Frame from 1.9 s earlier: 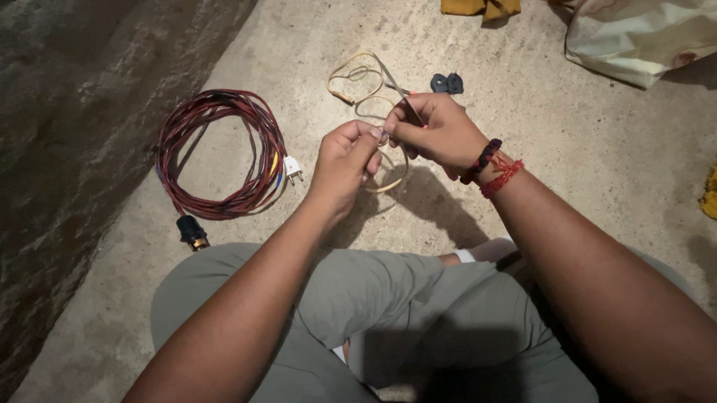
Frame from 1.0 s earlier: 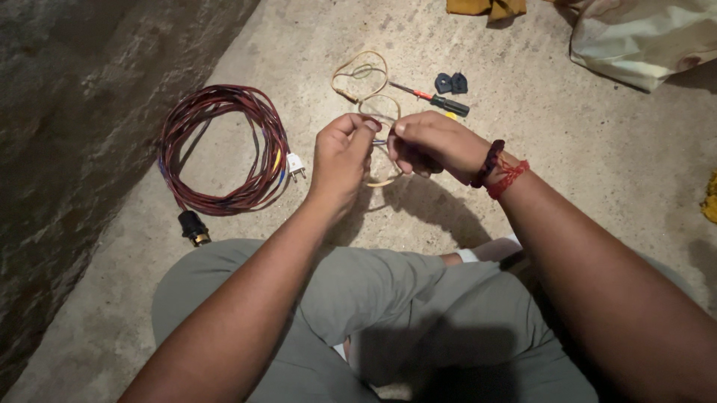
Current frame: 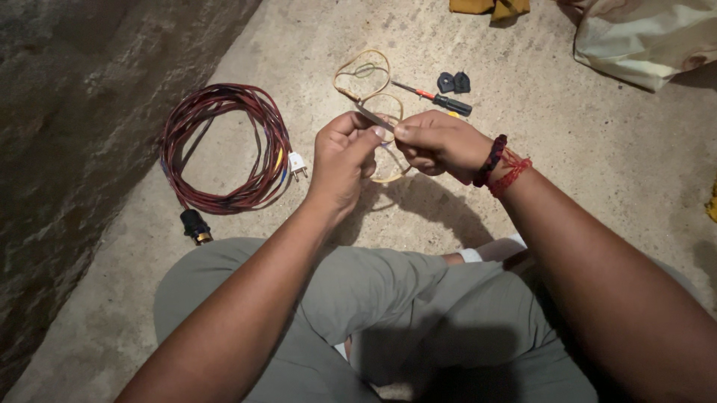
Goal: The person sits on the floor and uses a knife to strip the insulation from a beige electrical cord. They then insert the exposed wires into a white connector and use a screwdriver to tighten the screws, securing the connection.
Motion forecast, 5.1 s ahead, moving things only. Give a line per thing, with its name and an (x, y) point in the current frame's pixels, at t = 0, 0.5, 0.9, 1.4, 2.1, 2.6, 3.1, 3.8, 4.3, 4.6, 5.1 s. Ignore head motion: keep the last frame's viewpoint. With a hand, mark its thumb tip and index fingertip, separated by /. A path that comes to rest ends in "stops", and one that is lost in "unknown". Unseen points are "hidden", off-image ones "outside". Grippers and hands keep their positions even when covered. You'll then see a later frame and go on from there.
left hand: (381, 129)/(383, 126) (376, 127)/(381, 123) (376, 130)/(381, 126) (376, 124)/(379, 126) (373, 125)/(362, 134) (371, 125)/(360, 134) (368, 125)/(363, 134) (373, 125)/(377, 123) (372, 125)/(374, 127) (373, 130)/(374, 124) (371, 123)/(368, 126)
right hand: (400, 131)/(418, 151) (395, 131)/(414, 152) (395, 133)/(414, 155) (395, 131)/(415, 154) (388, 131)/(404, 151) (387, 132)/(401, 153) (392, 131)/(405, 152) (390, 132)/(411, 156) (389, 135)/(410, 153) (392, 131)/(410, 153) (388, 130)/(400, 155)

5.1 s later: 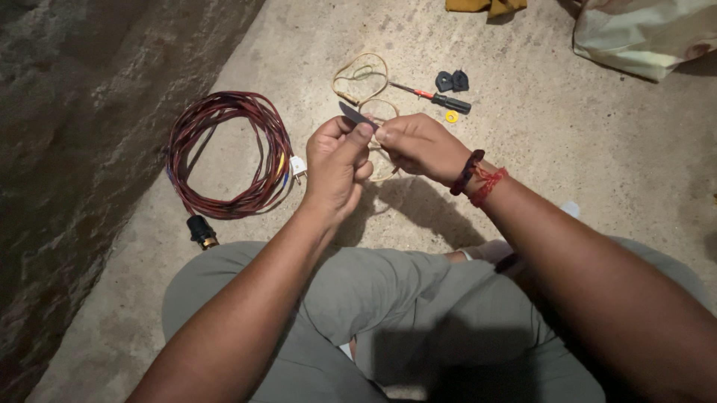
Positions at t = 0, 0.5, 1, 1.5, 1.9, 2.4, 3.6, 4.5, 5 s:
knife with pink handle: (388, 138) (387, 136) (404, 119) (392, 139) (390, 140) (393, 139) (390, 136) (400, 114) (407, 104)
left hand: (366, 126)/(363, 128) (365, 126)/(356, 135) (358, 125)/(369, 123) (361, 126)/(365, 124) (363, 126)/(365, 121) (364, 124)/(367, 121) (366, 125)/(365, 120) (356, 121)/(369, 119) (354, 121)/(372, 112)
right hand: (384, 131)/(396, 155) (383, 133)/(389, 156) (400, 113)/(412, 140) (385, 137)/(402, 157) (384, 137)/(404, 159) (387, 133)/(405, 155) (386, 133)/(403, 156) (397, 110)/(407, 136) (409, 99)/(418, 129)

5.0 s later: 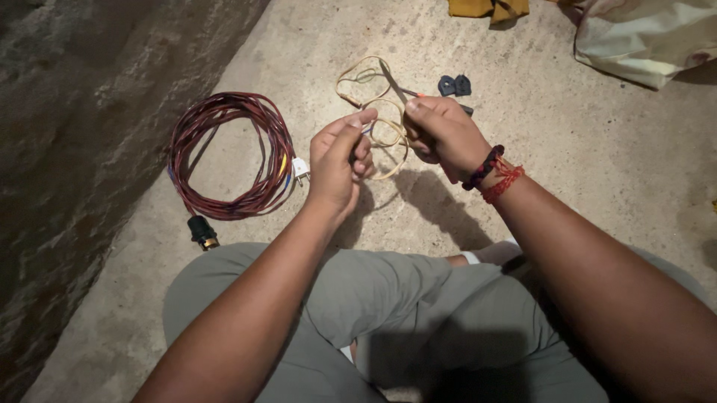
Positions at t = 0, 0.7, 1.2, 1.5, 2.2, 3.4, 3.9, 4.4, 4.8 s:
knife with pink handle: (410, 107) (417, 113) (412, 111) (411, 112) (401, 143) (398, 143) (397, 143) (396, 141) (392, 139)
left hand: (357, 124)/(375, 116) (375, 132)/(376, 134) (384, 138)/(385, 140) (386, 140)/(389, 144) (374, 136)/(376, 134) (376, 137)/(379, 127) (373, 137)/(379, 127) (377, 134)/(379, 129) (376, 131)/(375, 129)
right hand: (412, 103)/(420, 132) (397, 125)/(393, 126) (393, 131)/(393, 134) (396, 136)/(396, 138) (397, 140)/(406, 166) (392, 140)/(408, 163) (391, 140)/(409, 164) (391, 136)/(413, 155) (391, 137)/(407, 156)

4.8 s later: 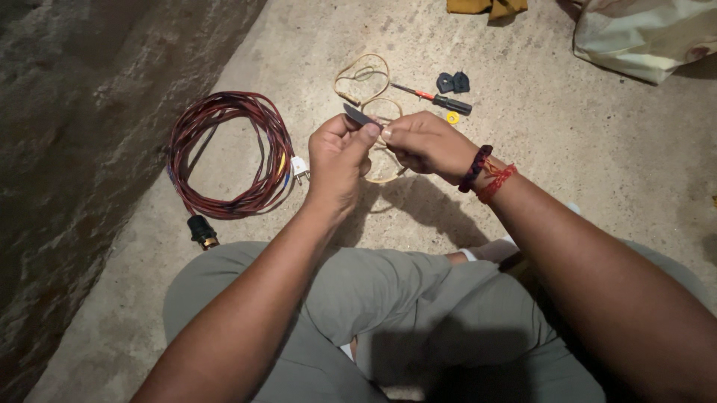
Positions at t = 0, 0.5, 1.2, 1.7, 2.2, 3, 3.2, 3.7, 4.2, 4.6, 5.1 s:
knife with pink handle: (391, 135) (395, 133) hidden hidden (398, 108) hidden hidden hidden hidden hidden (446, 99)
left hand: (375, 127)/(374, 126) (371, 125)/(368, 132) (367, 134)/(372, 99) (381, 135)/(384, 118) (385, 133)/(384, 124) (393, 147)/(393, 133) (389, 139)/(397, 141) (385, 134)/(391, 136) (384, 134)/(390, 135) (386, 137)/(390, 138) (383, 132)/(387, 136)
right hand: (389, 133)/(406, 153) (387, 133)/(401, 155) (402, 126)/(390, 122) (399, 123)/(399, 125) (393, 133)/(392, 132) (410, 122)/(411, 122) (409, 120)/(407, 117) (395, 127)/(396, 124) (394, 125)/(395, 128) (402, 115)/(396, 123) (466, 65)/(465, 92)

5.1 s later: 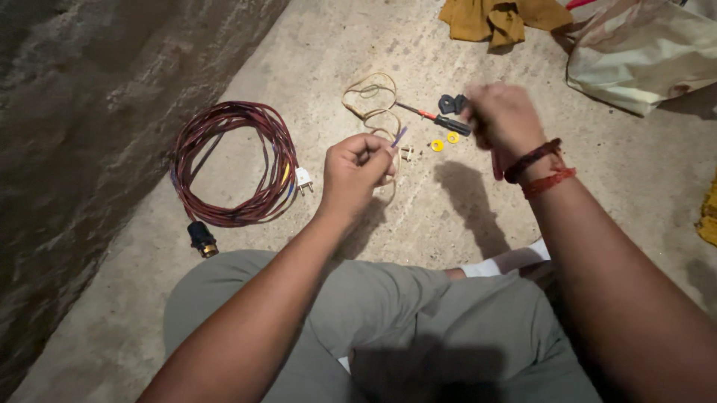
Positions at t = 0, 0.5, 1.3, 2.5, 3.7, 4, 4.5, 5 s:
knife with pink handle: (481, 127) (445, 191) (439, 190) stops
left hand: (390, 149)/(393, 153) (367, 132)/(383, 137) (387, 149)/(394, 141) (383, 143)/(387, 145) (372, 136)/(377, 140) (381, 139)/(386, 147) stops
right hand: (470, 91)/(467, 115) (447, 201)/(449, 192) (417, 159)/(419, 149) (394, 139)/(387, 125) (399, 125)/(391, 119) (400, 131)/(391, 134) (394, 139)/(392, 139) (402, 140)/(400, 144)

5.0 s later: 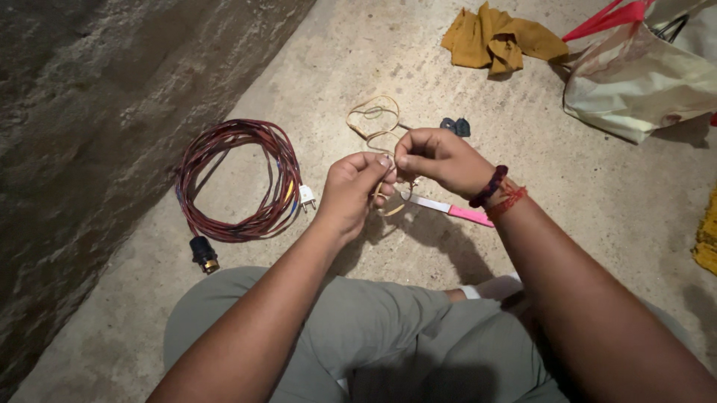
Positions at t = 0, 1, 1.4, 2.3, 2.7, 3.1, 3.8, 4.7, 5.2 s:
small white connector with pins: (410, 182) (410, 182) (410, 182) (410, 182) (410, 182) (415, 170) (425, 145) (419, 170) (406, 162)
left hand: (385, 160)/(391, 166) (399, 177)/(400, 179) (400, 179)/(400, 180) (398, 175)/(399, 179) (386, 158)/(386, 165) (387, 159)/(390, 164) (389, 162)/(389, 168) (399, 167)/(397, 172) (393, 169)/(394, 173)
right hand: (402, 159)/(400, 163) (409, 167)/(406, 171) (411, 172)/(411, 177) (407, 163)/(404, 167) (417, 179)/(425, 177) (411, 184)/(420, 182) (436, 153)/(438, 145) (434, 175)/(429, 161) (418, 173)/(424, 160)

